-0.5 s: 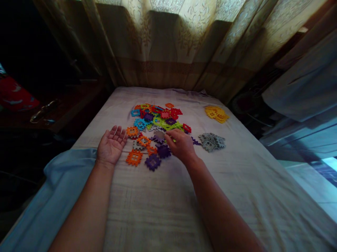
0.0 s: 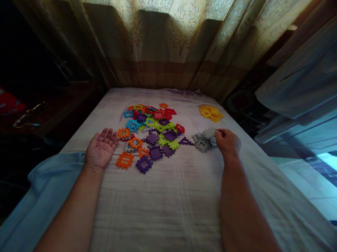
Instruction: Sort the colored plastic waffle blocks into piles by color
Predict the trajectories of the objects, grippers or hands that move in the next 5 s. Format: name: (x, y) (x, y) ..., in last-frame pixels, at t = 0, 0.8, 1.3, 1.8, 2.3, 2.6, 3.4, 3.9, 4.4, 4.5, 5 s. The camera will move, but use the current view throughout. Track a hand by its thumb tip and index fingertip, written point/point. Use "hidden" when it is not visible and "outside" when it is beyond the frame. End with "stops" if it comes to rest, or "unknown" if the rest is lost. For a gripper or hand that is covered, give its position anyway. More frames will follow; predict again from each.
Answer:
orange square waffle block: (135, 143) (134, 143) (139, 145) (145, 147) (151, 149) stops
gray waffle block: hidden hidden (133, 146) (132, 146) (199, 134) (207, 138) hidden hidden hidden hidden hidden
gray waffle block: hidden hidden hidden hidden hidden hidden hidden (135, 131) (182, 132) (195, 133) (207, 133)
right hand: (217, 132)/(215, 132) (137, 148)/(135, 139) (139, 152)/(142, 150) (132, 151)/(134, 146) (199, 136)/(202, 132) (208, 138)/(211, 136) (133, 140)/(133, 133) (130, 137)/(132, 124) (181, 133)/(189, 122) (194, 133)/(202, 125) (210, 133)/(216, 128)

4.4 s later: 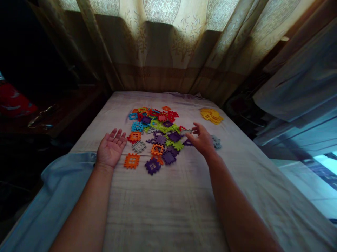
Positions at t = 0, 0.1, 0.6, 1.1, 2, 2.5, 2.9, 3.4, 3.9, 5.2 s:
gray waffle block: (186, 134) (198, 134) (209, 134) hidden hidden hidden hidden hidden hidden hidden
gray square waffle block: (139, 147) (139, 147) (139, 147) (139, 147) (181, 139) hidden hidden hidden hidden hidden
left hand: (109, 133)/(115, 131) (109, 133)/(115, 131) (109, 133)/(115, 131) (109, 133)/(115, 131) (111, 134)/(116, 131) (134, 137)/(134, 132) (137, 136)/(133, 128) (140, 135)/(139, 135) (170, 135)/(170, 134) (148, 132)/(148, 132)
right hand: (186, 134)/(192, 124) (197, 134)/(205, 126) (212, 135)/(217, 130) (158, 145)/(157, 143) (177, 143)/(179, 140) (197, 145)/(193, 144) (185, 151)/(181, 151) (185, 150)/(181, 150) (224, 141)/(217, 139) (222, 139)/(217, 139)

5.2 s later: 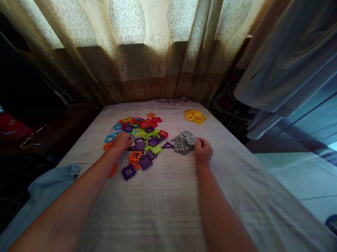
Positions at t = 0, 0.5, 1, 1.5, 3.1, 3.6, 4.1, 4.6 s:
gray waffle block: (132, 142) (174, 135) hidden hidden hidden hidden hidden hidden
pile of gray waffle blocks: (184, 142) (184, 142) (183, 140) (179, 132) (174, 119) stops
purple triangle waffle block: (167, 146) hidden hidden hidden hidden hidden (156, 171) (177, 164)
left hand: (130, 140)/(131, 141) (169, 138)/(170, 137) (165, 146)/(166, 140) (152, 146)/(155, 145) (130, 133)/(132, 127) (131, 167)/(131, 156) (125, 186)/(125, 174) (128, 185)/(125, 173)
right hand: (197, 140)/(195, 139) (197, 140)/(195, 139) (181, 143)/(185, 134) (171, 136)/(175, 127) (135, 142)/(131, 141) (156, 163)/(153, 156) (162, 171)/(163, 163) (183, 163)/(183, 160)

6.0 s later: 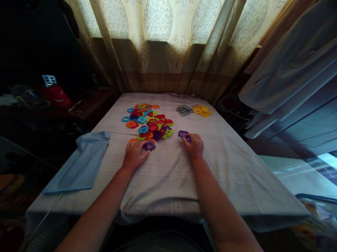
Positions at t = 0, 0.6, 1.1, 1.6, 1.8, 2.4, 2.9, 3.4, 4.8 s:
purple windowed square waffle block: (150, 146) (153, 147) (154, 149) (187, 135) (187, 135) (186, 131) (186, 131) hidden hidden
purple solid square waffle block: (157, 135) (157, 135) (157, 135) (157, 135) (157, 135) (157, 135) (157, 136) (187, 131) (186, 129)
left hand: (147, 151)/(147, 143) (150, 152)/(149, 142) (152, 155)/(152, 142) (149, 153)/(150, 144) (149, 152)/(150, 145) (145, 148)/(146, 142) (142, 146)/(143, 141) (148, 142)/(149, 134) (148, 143)/(148, 144)
right hand: (183, 138)/(184, 136) (184, 138)/(182, 137) (157, 155)/(154, 145) (186, 137)/(190, 134) (188, 138)/(191, 136) (173, 137)/(171, 134) (156, 141)/(159, 132) (186, 134)/(193, 129) (162, 133)/(160, 133)

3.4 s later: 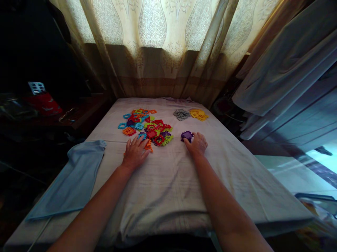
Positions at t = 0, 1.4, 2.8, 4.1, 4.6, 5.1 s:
purple open waffle block: hidden hidden (166, 133) (187, 131) (189, 128) (189, 128)
lime green square waffle block: hidden hidden (162, 139) (167, 150) stops
left hand: (148, 150)/(148, 141) (148, 151)/(148, 151) stops
right hand: (185, 139)/(192, 133) (161, 140)/(160, 140) (165, 140)/(165, 138) (191, 128)/(191, 130) (166, 140)/(165, 139) (163, 143)/(165, 141)

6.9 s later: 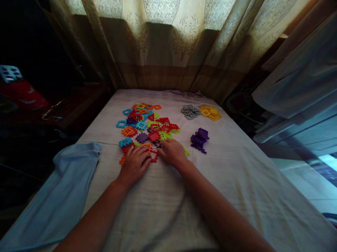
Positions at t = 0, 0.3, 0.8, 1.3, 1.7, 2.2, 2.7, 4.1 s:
purple triangle waffle block: (158, 145) (157, 145) (192, 134) hidden hidden hidden hidden hidden
red solid square waffle block: (154, 137) (154, 137) (154, 137) (161, 139) (172, 148) stops
purple solid square waffle block: (142, 138) (142, 138) (142, 138) (142, 138) (142, 138) (143, 135) (179, 136) (200, 139)
purple open waffle block: hidden hidden hidden hidden hidden (153, 137) hidden (163, 137)
left hand: (150, 159)/(151, 159) (150, 159)/(151, 159) (149, 157)/(150, 153) (163, 152)/(159, 140) (157, 148)/(157, 141) (146, 139)/(142, 131) (162, 144)/(160, 133) (162, 145)/(163, 144)
right hand: (159, 149)/(159, 146) (162, 148)/(161, 146) (195, 139)/(194, 140) (202, 134)/(202, 137) (191, 136)/(190, 138) (192, 134)/(191, 135) (183, 136)/(179, 131) (168, 141)/(166, 143)

